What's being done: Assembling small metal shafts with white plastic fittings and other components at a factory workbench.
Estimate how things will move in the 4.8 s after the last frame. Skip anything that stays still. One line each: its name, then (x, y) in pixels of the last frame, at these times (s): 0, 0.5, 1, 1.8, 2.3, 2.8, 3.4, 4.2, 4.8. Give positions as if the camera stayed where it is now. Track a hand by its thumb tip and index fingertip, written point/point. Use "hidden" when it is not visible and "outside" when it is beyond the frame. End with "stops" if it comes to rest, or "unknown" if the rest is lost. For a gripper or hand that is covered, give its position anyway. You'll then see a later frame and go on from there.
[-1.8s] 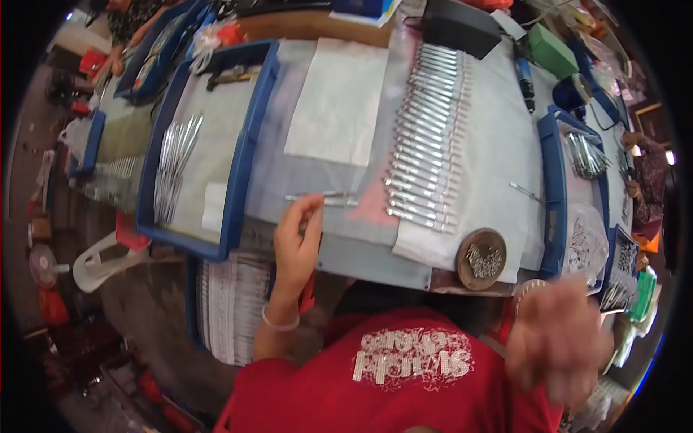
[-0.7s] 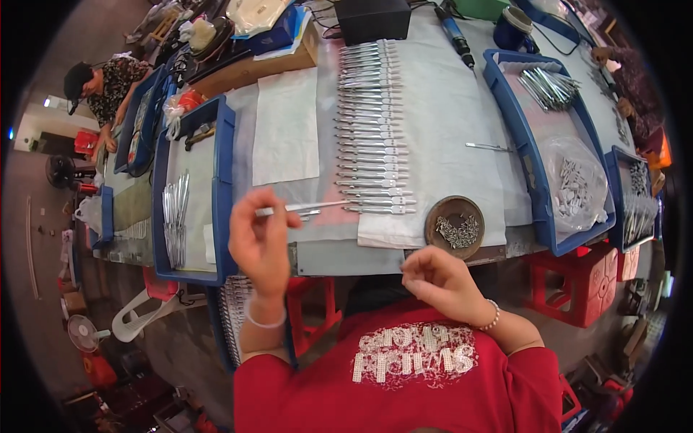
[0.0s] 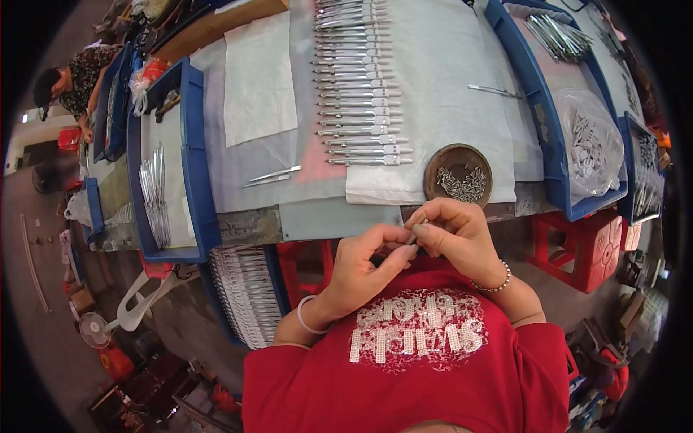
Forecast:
slim silver metal shaft: (413, 239) (410, 248) (413, 228) (385, 202) (362, 226) (445, 241) (439, 238) (433, 247) (442, 240)
silver metal shaft with pointed tip: (495, 91) (495, 91) (495, 91) (479, 88) (516, 159) (460, 228) (448, 232) (438, 248) (450, 243)
left hand: (405, 252)/(407, 239) (413, 245)/(412, 244) (415, 227)/(415, 226) (382, 213)/(373, 211) (361, 226)/(372, 213) (437, 238)/(443, 224) (435, 249)/(435, 242) (433, 208)/(444, 226) (437, 217)/(450, 237)
right hand: (420, 229)/(413, 225) (415, 220)/(415, 224) (414, 201)/(415, 206) (485, 97)/(484, 87) (502, 160)/(505, 147) (457, 234)/(460, 228) (444, 237)/(447, 233) (451, 211)/(458, 220) (589, 166)/(588, 164)

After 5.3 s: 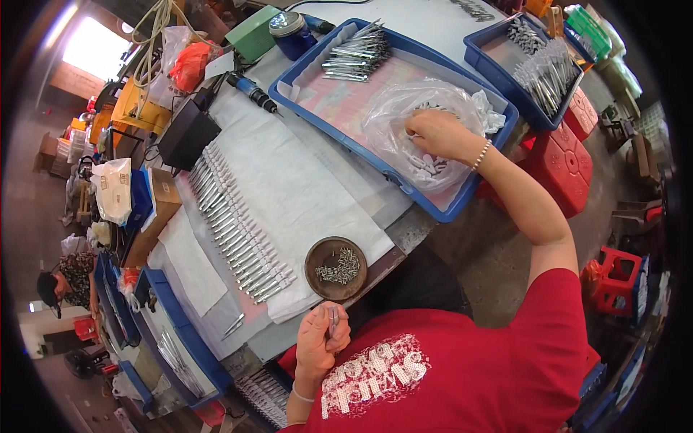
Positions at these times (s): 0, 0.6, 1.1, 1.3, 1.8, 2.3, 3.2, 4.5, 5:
slim silver metal shaft: (330, 322) (328, 320) (331, 333) (331, 332) (346, 318) (334, 335) (343, 333) (330, 327) (341, 336)
silver metal shaft with pointed tip: (335, 322) (333, 320) (335, 333) (335, 332) (350, 319) (338, 336) (347, 333) (333, 327) (343, 335)
white plastic fitting: hidden hidden hidden hidden hidden hidden (421, 123) (334, 316) (331, 327)
left hand: (319, 307)/(341, 315) (316, 307)/(336, 314) (319, 320)/(341, 326) (318, 319)/(340, 325) (338, 305)/(359, 315) (322, 322)/(342, 329) (330, 317)/(352, 324) (338, 330)/(329, 319) (327, 316)/(354, 324)
right hand: (419, 136)/(417, 134) (526, 205)/(527, 199) (424, 136)/(420, 133) (420, 133)/(418, 130) (542, 197)/(539, 188) (420, 152)/(418, 149) (423, 138)/(424, 125) (337, 324)/(329, 308) (299, 279)/(298, 291)

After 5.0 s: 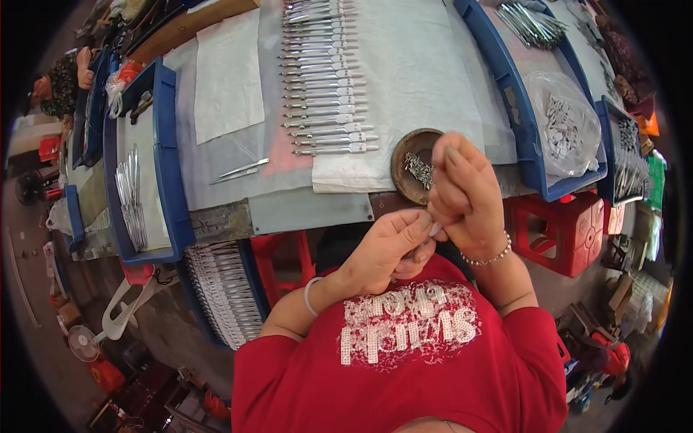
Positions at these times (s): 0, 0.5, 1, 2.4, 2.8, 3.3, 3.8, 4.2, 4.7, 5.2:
slim silver metal shaft: (420, 245) (410, 238) (410, 241) (384, 214) (379, 217) (380, 216) (383, 216) (383, 214) (387, 213) (390, 212)
silver metal shaft with pointed tip: (423, 246) (414, 239) (415, 242) (389, 214) (383, 217) (385, 216) (387, 216) (388, 214) stops
white plastic fitting: (435, 228) (426, 208) (425, 210) (394, 176) (387, 181) (392, 181) (393, 181) (394, 180) (398, 182) (401, 180)
left hand: (422, 213)/(440, 238) (412, 199)/(434, 217) (412, 204)/(431, 221) (377, 175)/(402, 189) (369, 179)/(396, 192) (373, 177)/(398, 194) (376, 177)/(401, 194) (377, 176)/(402, 193) (383, 177)/(399, 199) (388, 184)/(399, 200)
right hand: (454, 150)/(440, 163) (434, 124)/(421, 135) (415, 126)/(405, 139) (457, 154)/(454, 148) (443, 151)/(445, 150) (452, 153)/(450, 144) (435, 154)/(441, 149) (433, 153)/(440, 150) (413, 191)/(418, 191) (412, 189)/(414, 184)

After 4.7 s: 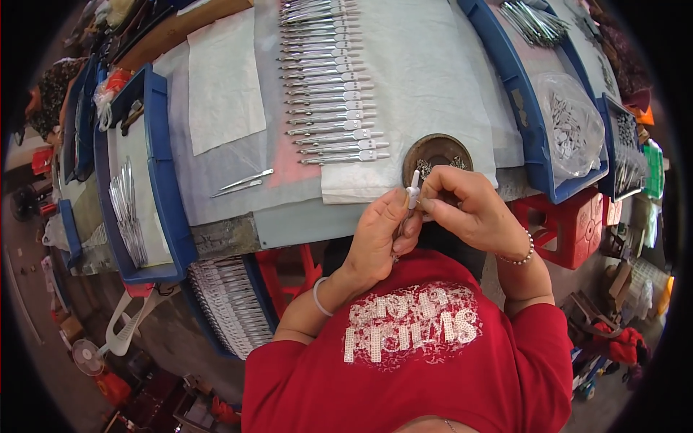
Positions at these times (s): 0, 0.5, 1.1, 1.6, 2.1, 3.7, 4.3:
slim silver metal shaft: (403, 225) (406, 224) (424, 251) (429, 258) (394, 245) (404, 237) (413, 245)
silver metal shaft with pointed tip: (406, 226) (409, 225) (427, 252) (432, 259) (397, 246) (408, 238) (418, 246)
white plastic fitting: (414, 193) (416, 191) (440, 218) (445, 224) (404, 209) (416, 205) (430, 214)
left hand: (398, 188)/(414, 210) (403, 196)/(414, 210) (427, 221)/(446, 220) (427, 225)/(448, 235) (385, 209)/(414, 223) (401, 201)/(419, 215) (413, 210)/(435, 221)
right hand: (431, 203)/(435, 202) (428, 200)/(430, 195) (435, 221)/(430, 217) (449, 186)/(445, 189) (437, 160)/(439, 156) (432, 207)/(434, 196) (445, 161)/(438, 155)

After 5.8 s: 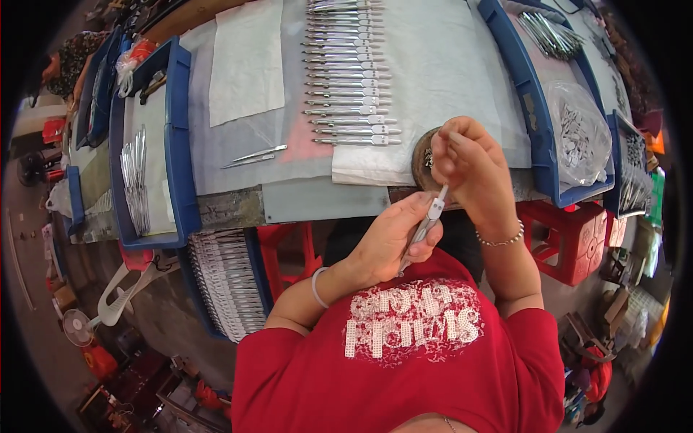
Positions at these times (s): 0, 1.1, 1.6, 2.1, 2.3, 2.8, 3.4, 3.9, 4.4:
slim silver metal shaft: (418, 236) (336, 18) (329, 11) hidden hidden hidden hidden hidden hidden
silver metal shaft with pointed tip: (422, 237) (336, 20) (330, 13) hidden hidden hidden hidden hidden hidden
white plastic fitting: (437, 205) (365, 17) (358, 9) hidden hidden hidden hidden hidden hidden
slim silver metal shaft: (259, 154) (259, 154) (259, 154) (259, 154) (259, 154) (273, 148) (305, 166) (407, 209) (411, 227)
left hand: (425, 197)/(444, 203) (148, 352)/(58, 256) unknown
right hand: (456, 138)/(447, 135) (378, 18)/(374, 16) (371, 15)/(367, 10) (400, 102)/(393, 88) (415, 160)/(408, 146) (419, 226)/(414, 212) (373, 229)/(360, 203) (416, 197)/(407, 198) (419, 200)/(411, 202)

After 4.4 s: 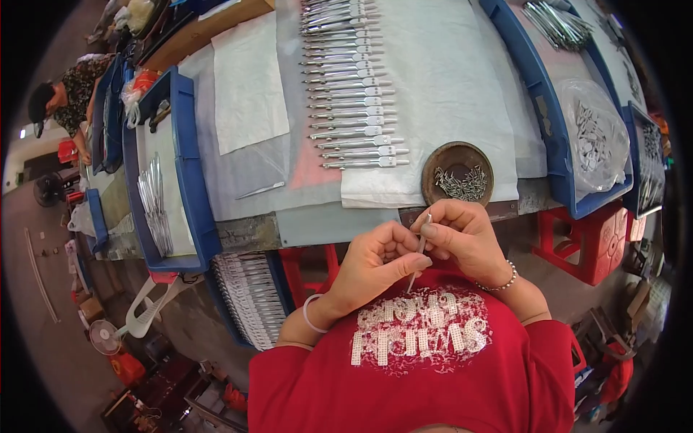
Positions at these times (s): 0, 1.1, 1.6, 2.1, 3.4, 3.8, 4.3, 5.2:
slim silver metal shaft: (419, 253) (442, 239) (457, 248) (469, 258) (427, 245) (415, 238) (406, 237) (405, 220)
left hand: (419, 257)/(416, 251) (441, 244)/(437, 237) (459, 249)/(452, 244) (473, 262)/(464, 253) (418, 225)/(434, 222) (413, 221)/(432, 222) (401, 238)/(419, 227) (402, 218)/(416, 211)
right hand: (426, 226)/(419, 228) (446, 210)/(441, 215) (463, 218)/(457, 223) (481, 229)/(473, 234) (572, 133)/(568, 121) (575, 120)/(572, 107) (532, 30)/(528, 30) (521, 15)/(520, 18)

